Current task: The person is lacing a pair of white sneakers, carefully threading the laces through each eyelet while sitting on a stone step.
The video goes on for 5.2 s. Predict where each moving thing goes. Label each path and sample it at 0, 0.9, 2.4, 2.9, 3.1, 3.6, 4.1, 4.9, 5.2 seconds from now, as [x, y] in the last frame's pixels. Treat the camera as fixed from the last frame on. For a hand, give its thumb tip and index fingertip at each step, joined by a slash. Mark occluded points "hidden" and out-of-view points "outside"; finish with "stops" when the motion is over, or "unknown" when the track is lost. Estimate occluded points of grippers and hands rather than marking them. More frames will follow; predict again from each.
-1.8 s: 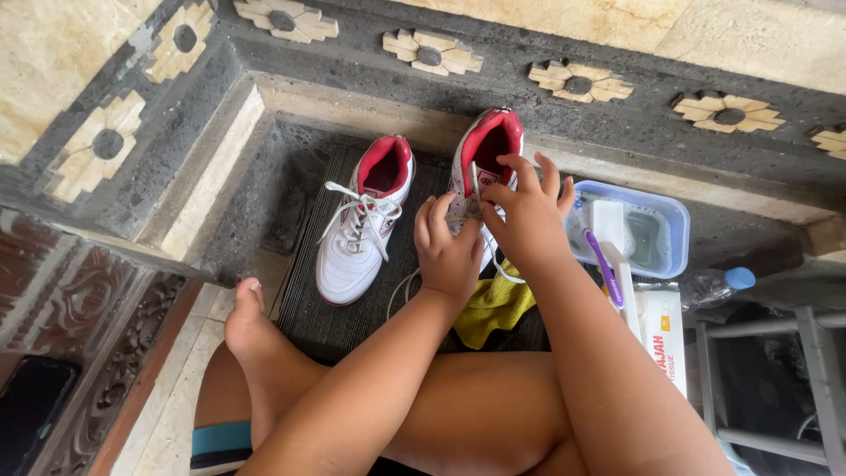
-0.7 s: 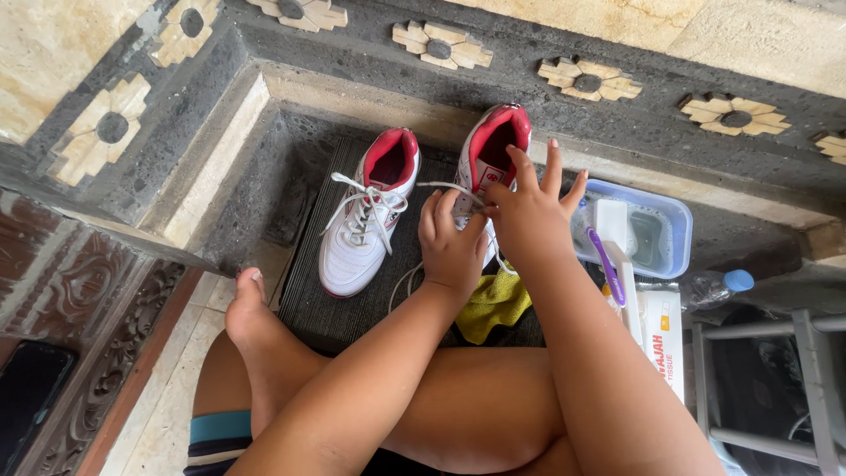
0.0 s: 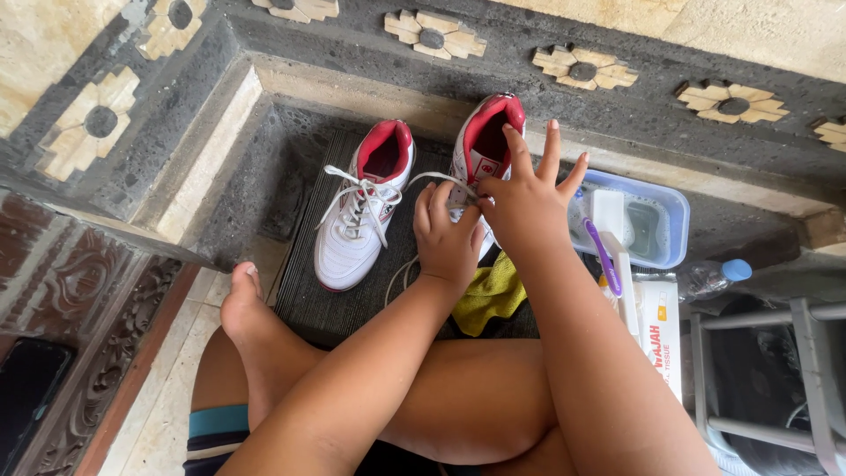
white sneaker with red lining: [482, 167] [482, 167] [483, 169] [486, 167] [483, 167] [482, 170] [480, 182] [483, 191] [483, 191]
white shoelace: [469, 190] [464, 191] [468, 165] [473, 193] [477, 186] [476, 159] [470, 172] [489, 225] [500, 239]
left hand: [468, 214]/[475, 213] [469, 213]/[473, 214] [474, 218]/[477, 214] [476, 211]/[476, 216] [475, 211]/[475, 213] [478, 216]/[468, 200] [447, 228]/[443, 192] [470, 220]/[464, 206] [489, 240]/[499, 213]
right hand: [484, 207]/[487, 196] [482, 205]/[483, 197] [485, 193]/[492, 180] [496, 173]/[493, 175] [504, 168]/[497, 170] [515, 153]/[505, 156] [496, 181]/[492, 160] [502, 251]/[529, 256] [508, 222]/[517, 225]

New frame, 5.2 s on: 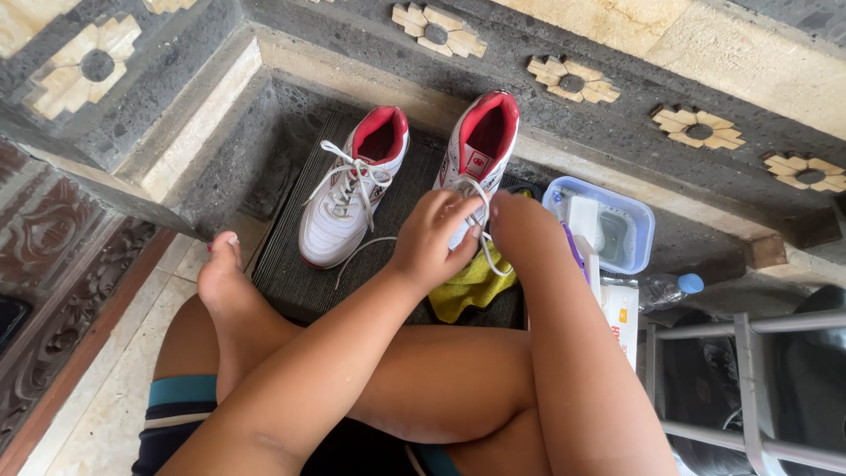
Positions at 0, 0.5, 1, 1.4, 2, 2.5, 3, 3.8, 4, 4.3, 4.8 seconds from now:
white shoelace: [482, 227] [488, 222] [493, 233] [455, 221] [458, 222] [471, 223] [475, 221] [456, 213] stops
left hand: [474, 224]/[485, 199] [482, 253]/[488, 228] [498, 280]/[484, 271] [441, 200]/[454, 199] [466, 199]/[455, 206] [444, 208]/[459, 203] [448, 209]/[451, 193] [436, 189]/[435, 187] [437, 189]/[435, 187] [436, 193]/[435, 191] [446, 184]/[444, 186]
right hand: [491, 214]/[499, 219] [469, 174]/[460, 206] [457, 178]/[448, 211] [459, 215]/[451, 226] [461, 279]/[460, 288] [480, 203]/[460, 185] [491, 167]/[462, 179] [477, 187]/[474, 171] [480, 196]/[473, 181] [471, 189]/[471, 180] [469, 188]/[471, 180]

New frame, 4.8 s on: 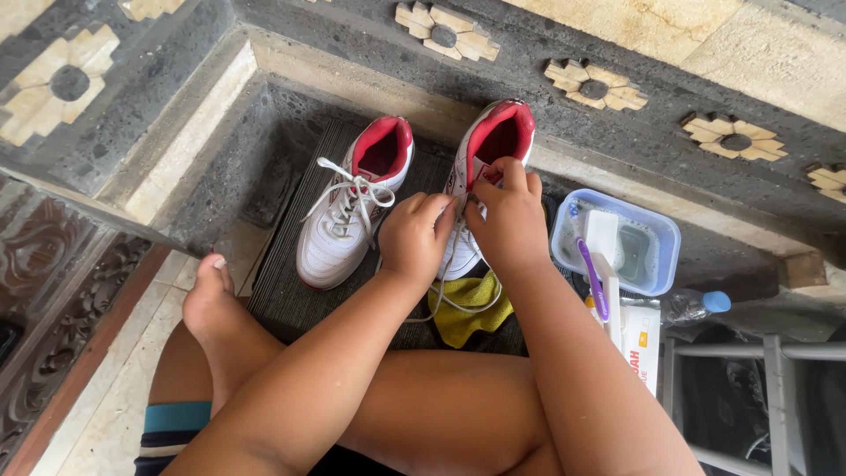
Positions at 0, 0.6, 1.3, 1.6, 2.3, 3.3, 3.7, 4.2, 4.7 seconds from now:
white shoelace: [463, 227] [464, 230] [468, 227] [465, 230] [466, 230] [466, 233] [464, 231] [465, 234] [481, 253]
left hand: [451, 204]/[448, 206] [449, 203]/[442, 204] [465, 205]/[448, 192] [467, 206]/[439, 206] [463, 206]/[440, 200] [464, 207]/[435, 208] [463, 205]/[434, 208] [458, 208]/[442, 195] [465, 218]/[458, 207]
right hand: [476, 206]/[477, 199] [478, 203]/[480, 198] [481, 201]/[484, 198] [482, 199]/[490, 201] [479, 201]/[479, 192] [485, 188]/[486, 187] [489, 180]/[489, 184] [480, 191]/[484, 188] [479, 195]/[484, 188]

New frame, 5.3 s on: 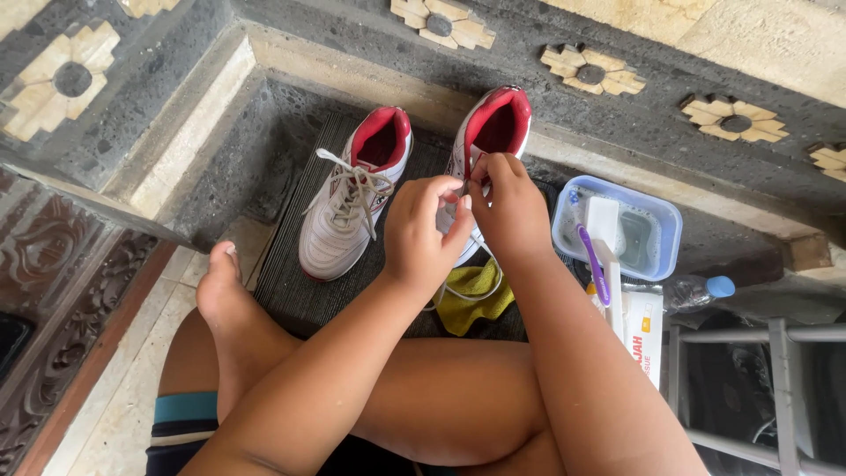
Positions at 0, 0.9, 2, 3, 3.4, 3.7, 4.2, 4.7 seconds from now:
white shoelace: [476, 235] [466, 226] [461, 224] [467, 227] [472, 226] [475, 224] [469, 223] [480, 225]
left hand: [462, 197]/[458, 186] [453, 200]/[446, 184] [448, 197]/[449, 184] [459, 205]/[457, 189] [462, 206]/[456, 190] [464, 211]/[455, 194] [452, 207]/[446, 206] [450, 206]/[446, 202]
right hand: [477, 185]/[481, 180] [480, 183]/[488, 148] [472, 187]/[474, 182] [481, 184]/[484, 175] [491, 180]/[492, 173] [507, 168]/[501, 162] [481, 191]/[479, 183] [505, 171]/[506, 169]

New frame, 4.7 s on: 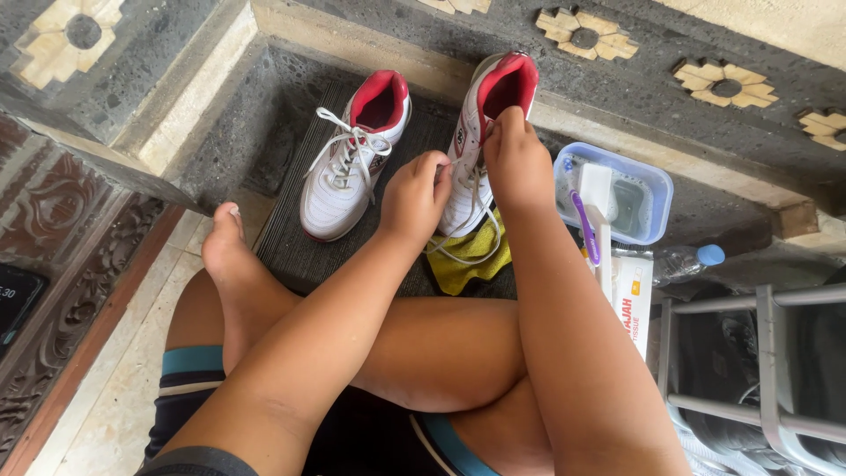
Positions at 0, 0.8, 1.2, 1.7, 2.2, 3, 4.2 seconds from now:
white shoelace: [476, 188] [476, 185] [476, 178] [478, 159] [479, 153] [472, 179] [478, 155]
left hand: [447, 167]/[443, 163] [462, 168]/[467, 145] [462, 168]/[467, 141] [465, 172]/[466, 142] [487, 189]/[468, 138] [483, 199]/[468, 143] [475, 206]/[466, 137]
right hand: [501, 134]/[501, 132] [476, 152]/[477, 143] [484, 137]/[486, 134] [512, 118]/[511, 120] [546, 107]/[541, 105] [471, 156]/[475, 149] [526, 123]/[519, 125]

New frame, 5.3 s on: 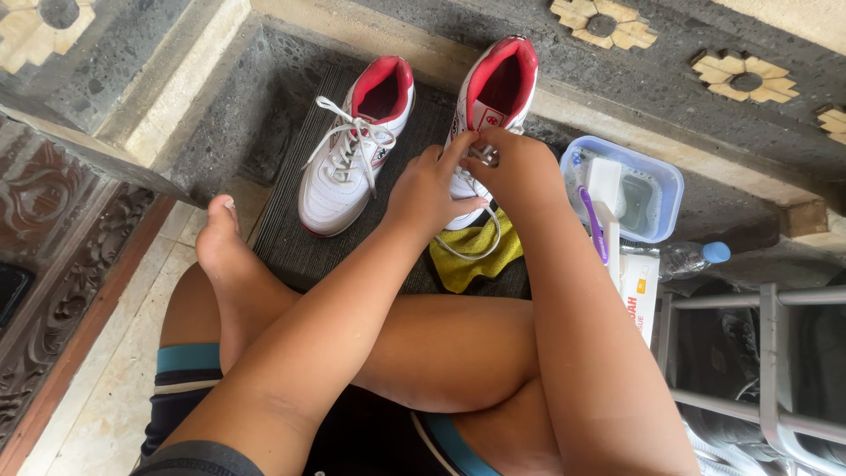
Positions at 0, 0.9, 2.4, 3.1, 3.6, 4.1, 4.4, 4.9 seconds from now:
white shoelace: [478, 165] [480, 156] [484, 155] [495, 157] [497, 164] [496, 159] [488, 177] [480, 202]
left hand: [482, 200]/[472, 132] [479, 201]/[472, 131] [436, 141]/[444, 155] [481, 169]/[489, 139] [501, 203]/[507, 183] [485, 181]/[487, 141] [482, 180]/[487, 139] [465, 170]/[485, 145]
right hand: [467, 161]/[476, 148] [517, 138]/[514, 138] [539, 126]/[534, 152] [556, 132]/[532, 116] [567, 106]/[530, 108] [533, 120]/[515, 134] [496, 172]/[499, 167] [483, 202]/[492, 212]

